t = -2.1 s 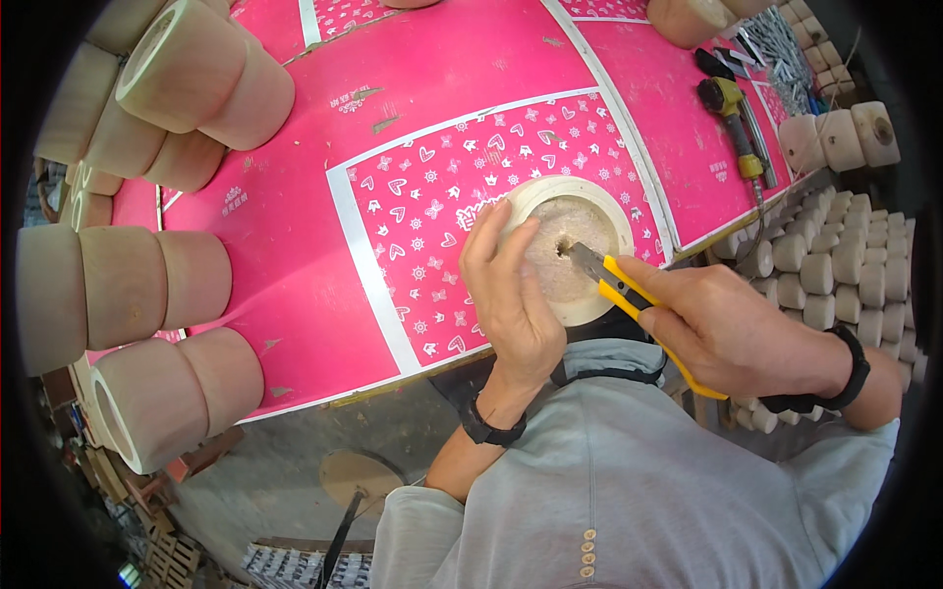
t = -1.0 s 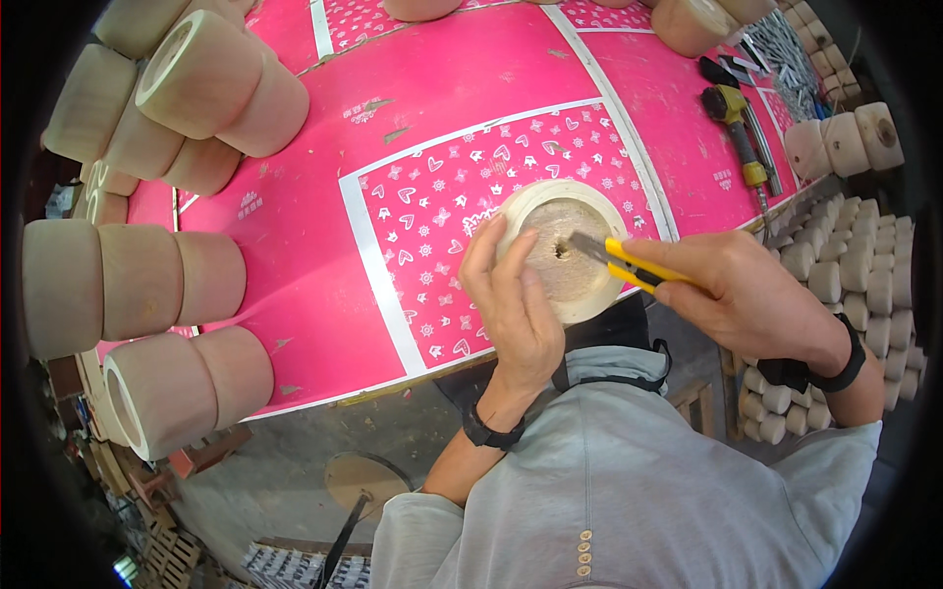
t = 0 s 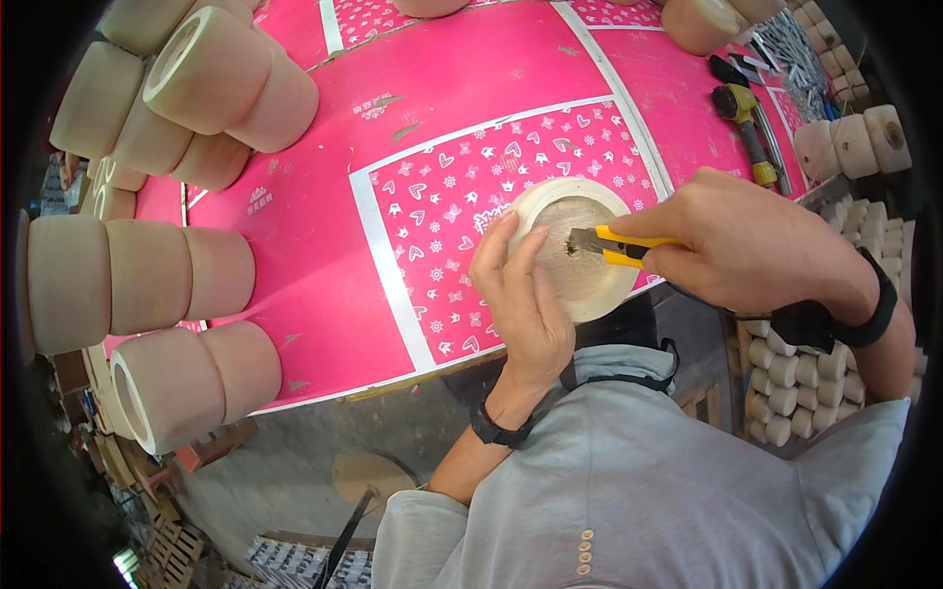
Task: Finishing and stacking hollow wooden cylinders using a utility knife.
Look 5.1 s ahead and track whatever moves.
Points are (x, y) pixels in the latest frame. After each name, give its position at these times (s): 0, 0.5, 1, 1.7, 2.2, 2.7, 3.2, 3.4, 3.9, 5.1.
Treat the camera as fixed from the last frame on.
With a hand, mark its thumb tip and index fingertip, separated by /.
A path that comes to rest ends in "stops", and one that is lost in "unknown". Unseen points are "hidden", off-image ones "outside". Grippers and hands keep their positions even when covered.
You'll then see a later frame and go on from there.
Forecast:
yellow utility knife: (625, 246) (651, 248) (699, 191) (660, 185) (665, 181) (662, 178) (662, 178) (664, 178) (706, 165) (751, 72)
hollow wooden cylinder: (573, 249) (573, 250) (571, 249) (506, 179) hidden (146, 20) (141, 32) stops
hollow wooden cylinder with a dark knot: (698, 24) (698, 24) (698, 24) (698, 24) (698, 24) (698, 24) (698, 24) (698, 24) (698, 24) (683, 60)
left hand: (533, 267)/(538, 225) (530, 267)/(533, 224) (572, 295)/(557, 249) (518, 248)/(487, 199) unknown
right hand: (666, 261)/(626, 238) (684, 261)/(653, 232) (715, 199)/(691, 166) (665, 197)/(661, 176) (670, 193)/(670, 172) (667, 188)/(667, 168) (666, 190)/(667, 170) (669, 191)/(669, 171) (698, 175)/(700, 159) (745, 60)/(748, 65)

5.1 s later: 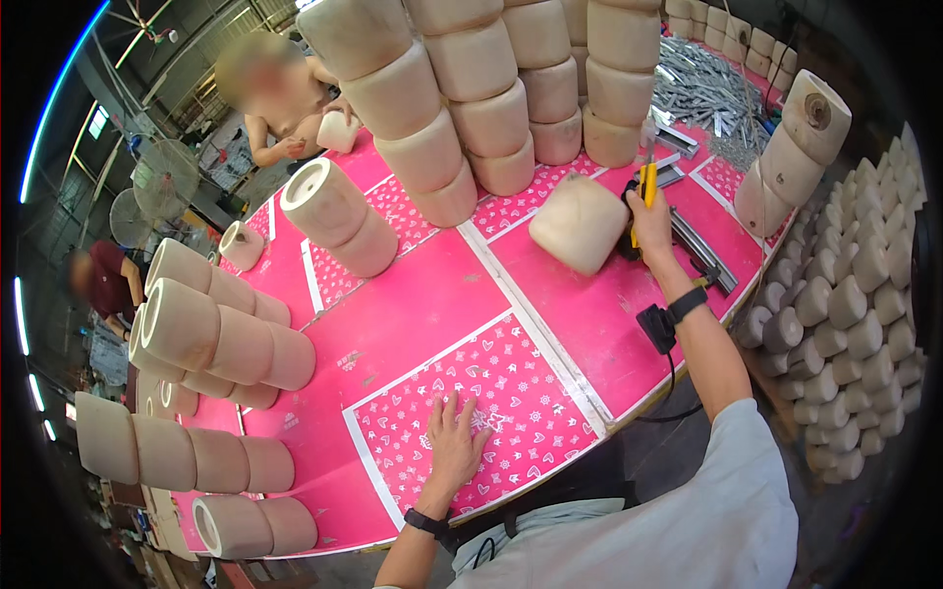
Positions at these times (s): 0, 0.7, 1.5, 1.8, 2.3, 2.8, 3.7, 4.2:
yellow utility knife: (645, 191) (602, 228) (466, 419) (450, 423) (443, 419) (442, 423) (441, 425) (478, 414)
hollow wooden cylinder with a dark knot: (579, 224) (552, 286) (550, 294) (553, 289) (609, 267) (716, 175) stops
left hand: (489, 431)/(472, 401) (538, 331)/(495, 290) (489, 438)/(483, 427) (469, 439)/(462, 438) (460, 435)/(457, 437) (456, 440)/(453, 444) (456, 443)/(452, 440) (492, 436)/(493, 433)
right hand: (631, 186)/(643, 183) (585, 243)/(597, 233) (551, 337)/(558, 303) (564, 320)/(564, 300) (620, 299)/(632, 264) (719, 187)/(724, 166) (693, 201)/(706, 178) (532, 381)/(524, 372)

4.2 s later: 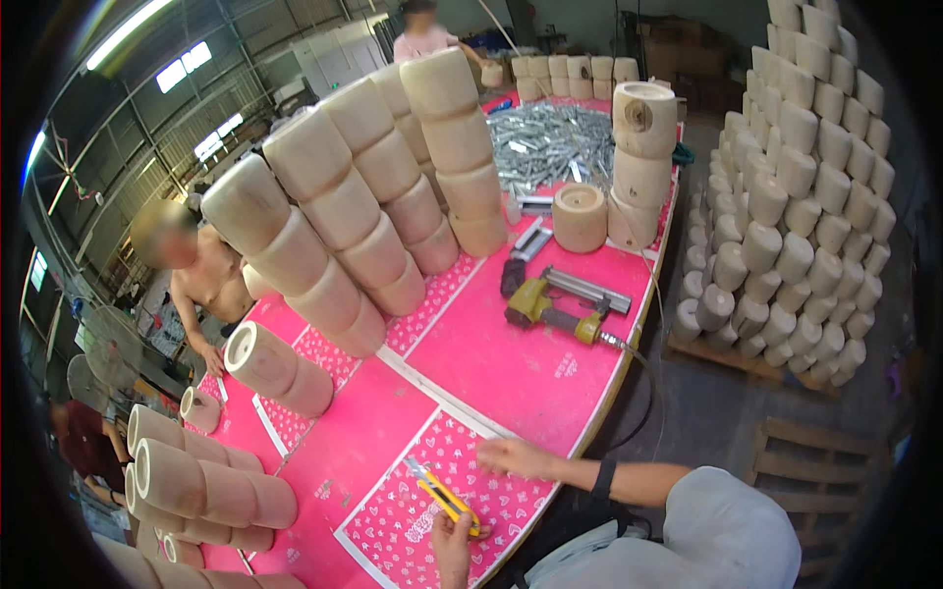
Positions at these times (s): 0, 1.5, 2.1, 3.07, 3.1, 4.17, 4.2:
yellow utility knife: (445, 499) (564, 385) stops
left hand: (464, 513)/(465, 511) (504, 542)/(472, 519) stops
right hand: (479, 457)/(472, 453) (556, 391)/(556, 371) stops

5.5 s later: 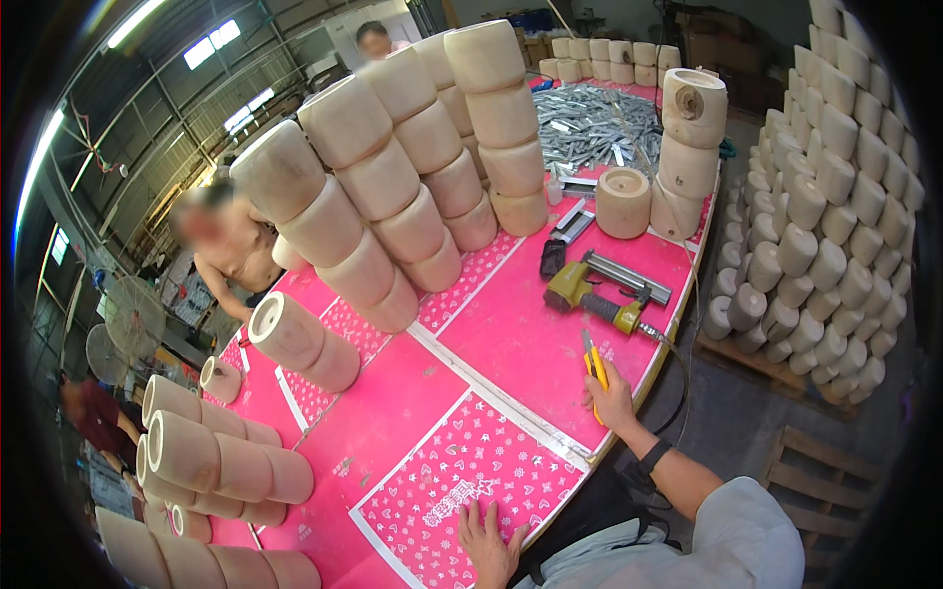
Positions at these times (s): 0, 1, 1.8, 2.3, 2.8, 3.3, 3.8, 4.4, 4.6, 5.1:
left hand: (522, 527)/(491, 503) (396, 532)/(375, 523) (161, 433)/(127, 426) (182, 445)/(156, 432) (164, 438)/(129, 436) (369, 516)/(358, 502) (458, 543)/(423, 531) stops

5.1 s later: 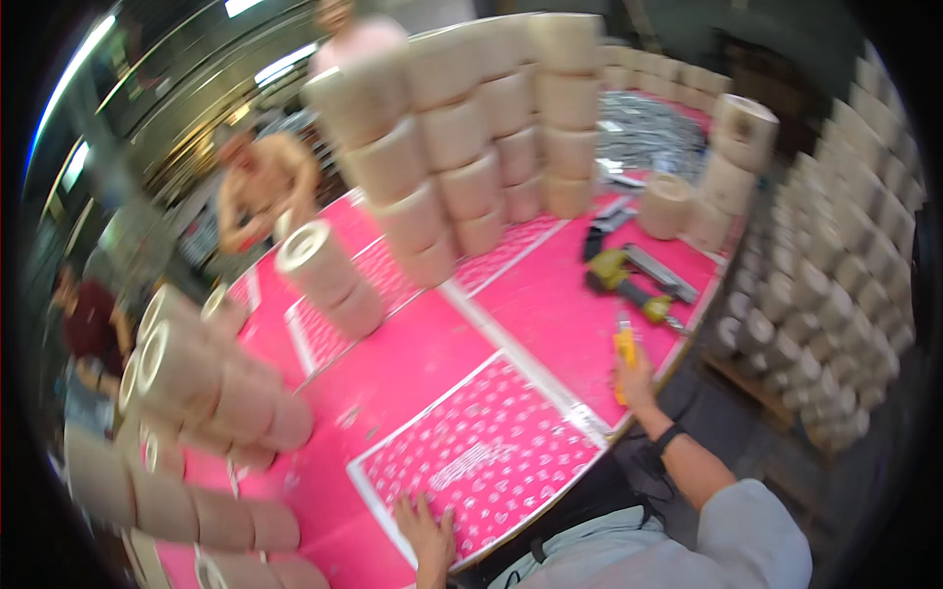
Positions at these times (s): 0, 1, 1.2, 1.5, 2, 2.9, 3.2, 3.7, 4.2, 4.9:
yellow utility knife: (625, 353) (791, 265) (900, 238) (696, 322) (614, 337) stops
left hand: (452, 515)/(418, 496) (446, 509)/(415, 489) (453, 509)/(419, 488) (463, 510)/(430, 493) (460, 508)/(427, 490) (455, 510)/(421, 492) (405, 462)/(400, 462) (468, 523)/(440, 483) outside/(352, 573) (189, 369)/(157, 348)
right hand: (614, 356)/(617, 342) (801, 252)/(784, 257) (908, 219)/(904, 223) (697, 314)/(694, 317) (611, 341)/(608, 332) stops

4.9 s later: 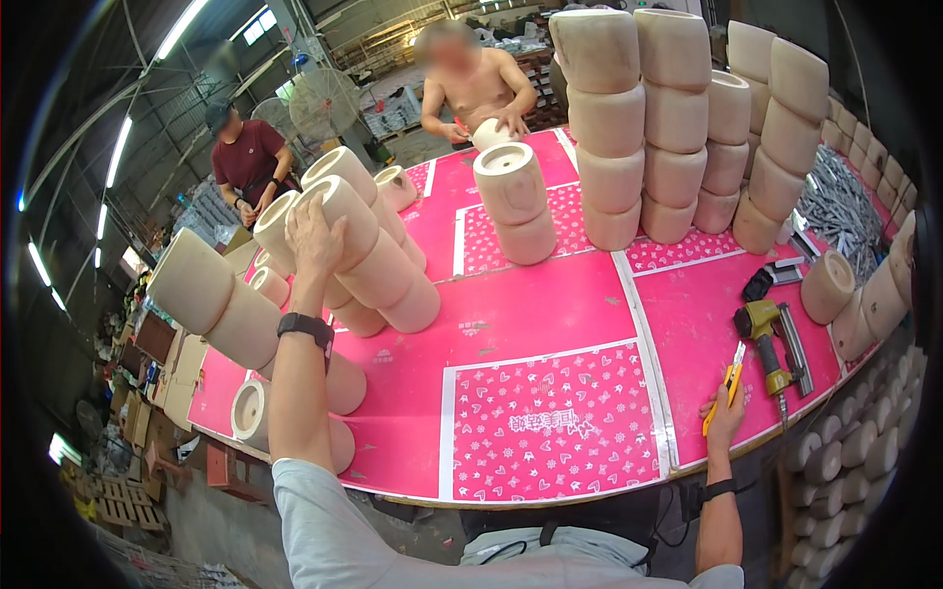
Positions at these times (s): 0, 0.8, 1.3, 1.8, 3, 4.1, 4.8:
yellow utility knife: (728, 386) (731, 385) (728, 387) (726, 387) (723, 389) (691, 141) (649, 367)
hollow wooden cylinder: (595, 50) (595, 50) (595, 50) (595, 50) (593, 52) (624, 129) (593, 395)
left hand: (345, 222)/(320, 193) (343, 231)/(312, 194) (339, 237)/(307, 202) (422, 218)/(412, 201) (605, 30)/(561, 8) (603, 131)/(584, 101) (577, 441)/(569, 376)
right hand: (725, 385)/(731, 374) (726, 386)/(731, 374) (724, 386)/(730, 374) (721, 388)/(728, 375) (714, 394)/(724, 379) (677, 126)/(668, 127) (635, 375)/(637, 356)

